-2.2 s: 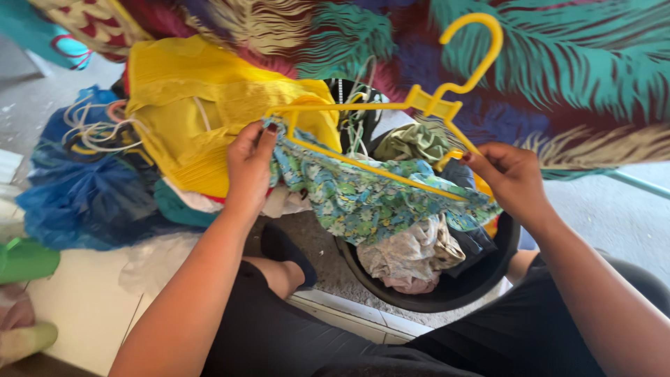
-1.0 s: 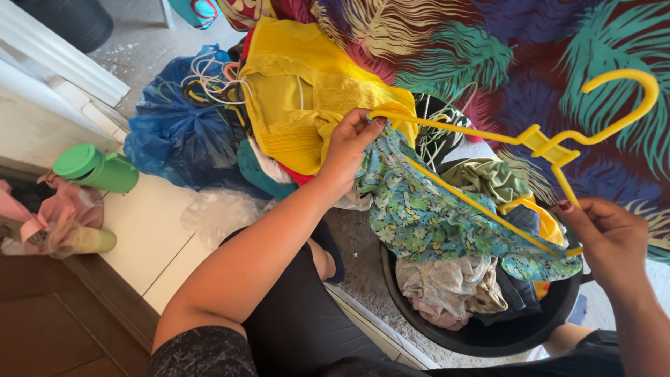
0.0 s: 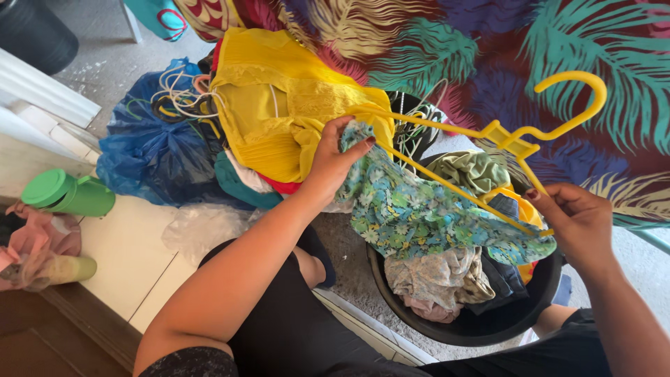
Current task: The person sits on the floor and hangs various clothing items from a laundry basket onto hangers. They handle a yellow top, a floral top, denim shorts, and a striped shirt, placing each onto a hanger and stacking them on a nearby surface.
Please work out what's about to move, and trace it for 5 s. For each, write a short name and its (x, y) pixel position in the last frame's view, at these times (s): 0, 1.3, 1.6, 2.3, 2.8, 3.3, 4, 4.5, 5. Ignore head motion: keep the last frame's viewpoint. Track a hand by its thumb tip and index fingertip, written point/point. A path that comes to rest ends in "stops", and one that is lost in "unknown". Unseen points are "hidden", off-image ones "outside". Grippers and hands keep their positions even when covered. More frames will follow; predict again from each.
yellow plastic hanger: (490, 155) (463, 22) (471, 3) (324, 19) (245, 82) (252, 96) stops
blue-green floral top: (419, 212) (370, 78) (382, 67) (306, 53) (314, 90) (306, 90) (345, 118) (345, 124) (338, 120)
left hand: (369, 143)/(353, 118) (377, 108)/(348, 74) (368, 96)/(347, 73) (377, 94)/(333, 68) (384, 103)/(347, 66) (394, 116)/(362, 78) (380, 176)/(375, 156) (369, 202)/(387, 154) (364, 170)/(386, 156)
right hand: (533, 196)/(531, 193) (583, 14)/outside outside (365, 87)/(352, 80) (284, 123)/(281, 106) (315, 168)/(305, 150) (489, 215)/(482, 197) (487, 253)/(478, 228) (483, 260)/(474, 234)

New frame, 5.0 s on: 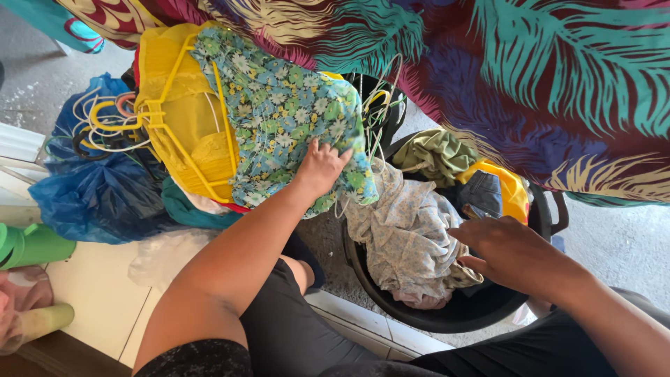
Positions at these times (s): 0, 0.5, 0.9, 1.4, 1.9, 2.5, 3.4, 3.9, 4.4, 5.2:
blue-green floral top: (288, 117) (278, 107) (273, 99) (263, 110) stops
white wire hanger: hidden (374, 132) (374, 132) (372, 135) (364, 129) (434, 217) (425, 222) (416, 227) (416, 217) (417, 189)
black hanger: hidden (345, 153) (345, 153) hidden hidden (377, 176) (361, 217) stops
left hand: (328, 167)/(350, 148) (257, 99)/(263, 80) (265, 109)/(261, 87) (371, 173)/(355, 167) (368, 157)/(363, 168) (397, 176)/(398, 186) (406, 193)/(404, 196) (374, 165)/(380, 172) (363, 166)/(370, 172) (368, 169)/(369, 175)
right hand: (459, 264)/(448, 232) (467, 265)/(455, 232) (466, 262)/(455, 231) (463, 261)/(452, 230) (461, 264)/(448, 233) (462, 251)/(450, 220) (450, 254)/(433, 224) (449, 267)/(425, 233) (436, 244)/(426, 238) (459, 226)/(459, 189)

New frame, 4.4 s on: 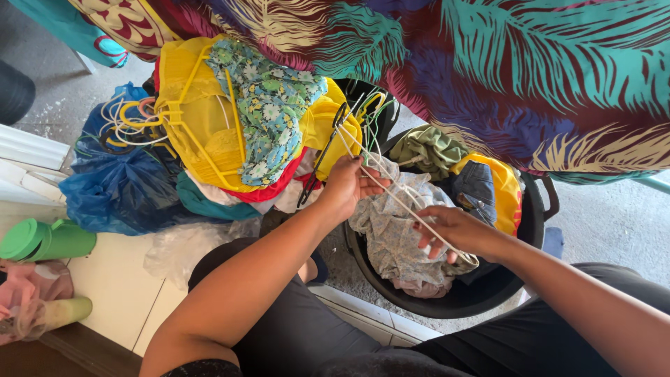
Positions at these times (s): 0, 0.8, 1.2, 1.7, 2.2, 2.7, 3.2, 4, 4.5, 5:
white wire hanger: (403, 194) (403, 170) (405, 169) (403, 161) (404, 163) (397, 160) (398, 157) (397, 164) (394, 154) (378, 150)
black hanger: (322, 155) (322, 155) (322, 155) (322, 155) (322, 155) (322, 155) (322, 155) (317, 137) (321, 134) (330, 137)
left hand: (357, 156)/(364, 161) (361, 159)/(363, 165) (365, 160)/(370, 166) (366, 167)/(370, 172) (362, 169)/(365, 169) (348, 157)/(353, 166) (354, 163)/(357, 170) (315, 134)/(313, 127) stops
right hand: (423, 221)/(417, 219) (444, 203)/(444, 173) (446, 196)/(449, 166) (447, 191)/(448, 160) (444, 192)/(441, 162) (446, 194)/(438, 159) (454, 189)/(442, 156) (452, 186)/(441, 160) (450, 182)/(439, 150) (446, 193)/(429, 158)

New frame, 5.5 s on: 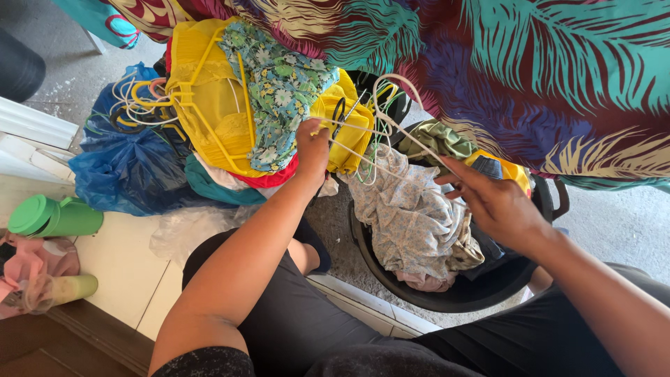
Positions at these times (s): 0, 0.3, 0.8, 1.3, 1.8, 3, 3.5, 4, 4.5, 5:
white wire hanger: (385, 145) (404, 142) (438, 163) (467, 85) (558, 85) (553, 87) (546, 88) (539, 79) (455, 82) (376, 108)
left hand: (324, 130)/(319, 121) (318, 128)/(312, 120) (361, 143)/(354, 135) (391, 146)/(389, 151) (501, 156)/(491, 177) (506, 133)/(484, 158) (502, 129)/(482, 153) (494, 123)/(478, 147) (398, 119)/(393, 134) (337, 151)/(340, 158)
right hand: (466, 191)/(447, 154) (488, 181)/(468, 145) (513, 175)/(488, 147) (462, 180)/(444, 173) (422, 214)/(390, 223) (418, 203)/(392, 222) (411, 202)/(390, 226) (406, 207)/(404, 239) (426, 244)/(431, 250) (474, 244)/(479, 238)

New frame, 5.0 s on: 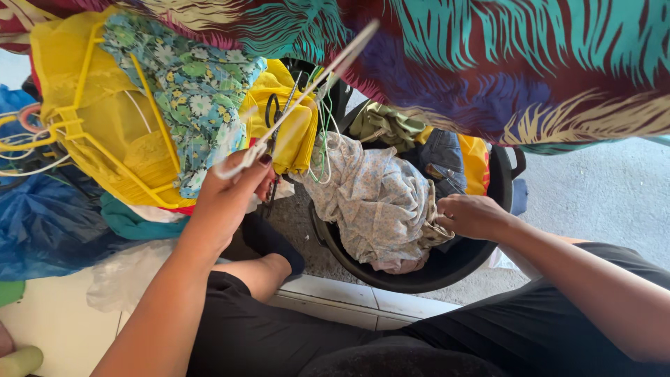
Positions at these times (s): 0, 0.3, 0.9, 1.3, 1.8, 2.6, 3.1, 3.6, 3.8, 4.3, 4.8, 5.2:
white wire hanger: (298, 105) (290, 121) (268, 172) (280, 177) (272, 177) (276, 181) (283, 185) (284, 187) (283, 189) (318, 155) (380, 147) (400, 171)
light grey patterned garment: (372, 201) (372, 201) (372, 201) (372, 201) (372, 201) (372, 201) (359, 205) (386, 153) (417, 145) (396, 174) (483, 245) (483, 245)
blue folded denim garment: (445, 168) (445, 168) (445, 168) (445, 168) (445, 173) (417, 169) (460, 210) stops
left hand: (263, 168)/(271, 173) (275, 172)/(281, 181) (276, 176)/(282, 186) (277, 176)/(284, 186) (280, 178)/(287, 186) (288, 179)/(293, 186) (290, 177)/(293, 188) (290, 178)/(294, 187) (288, 178)/(292, 187) (325, 144)/(331, 154) (364, 105)/(370, 114) (380, 132)/(389, 139)
right hand: (437, 221)/(442, 213) (437, 223)/(438, 210) (433, 228)/(430, 204) (451, 198)/(453, 179) (451, 190)/(465, 171) (400, 235)/(401, 176) (402, 202)/(393, 187) (455, 108)/(440, 102) (523, 76)/(510, 74) (445, 136)/(446, 116) (377, 256)/(359, 232) (377, 258)/(348, 246)

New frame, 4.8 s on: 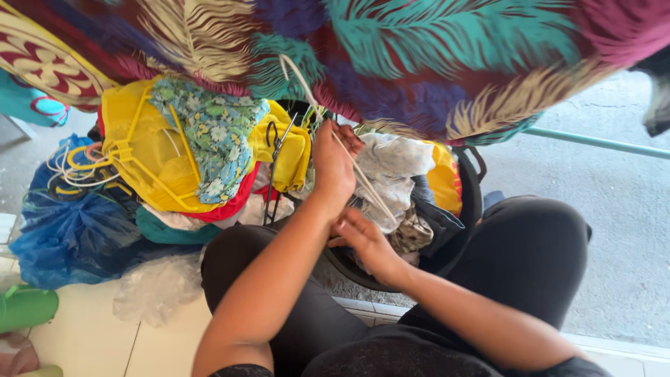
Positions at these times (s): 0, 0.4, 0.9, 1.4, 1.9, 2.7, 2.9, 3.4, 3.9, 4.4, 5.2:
white wire hanger: (345, 152) (362, 170) (362, 175) (359, 181) (359, 167) (426, 145) (422, 149) (411, 152) (408, 165) (411, 167) (461, 122)
dark denim shorts: hidden hidden hidden hidden hidden (347, 199) (353, 209) (369, 190) (357, 149) (370, 193) (409, 168)
left hand: (330, 122)/(336, 128) (344, 140)/(351, 146) (347, 147)/(355, 151) (342, 149)/(350, 154) (375, 151)/(383, 148) (359, 224)/(340, 208) (354, 234)/(340, 205) (344, 181)/(337, 181) (334, 147)/(343, 149) (354, 165)/(355, 165) (368, 206)/(359, 185)
right hand: (338, 223)/(326, 210) (343, 234)/(324, 232) (341, 237)/(325, 234) (331, 250)/(335, 264) (379, 181)/(377, 151) (434, 147)/(426, 150) (429, 150)/(421, 157) (417, 153)/(411, 161) (402, 162)/(404, 164) (409, 161)/(412, 161) (494, 138)/(491, 138)

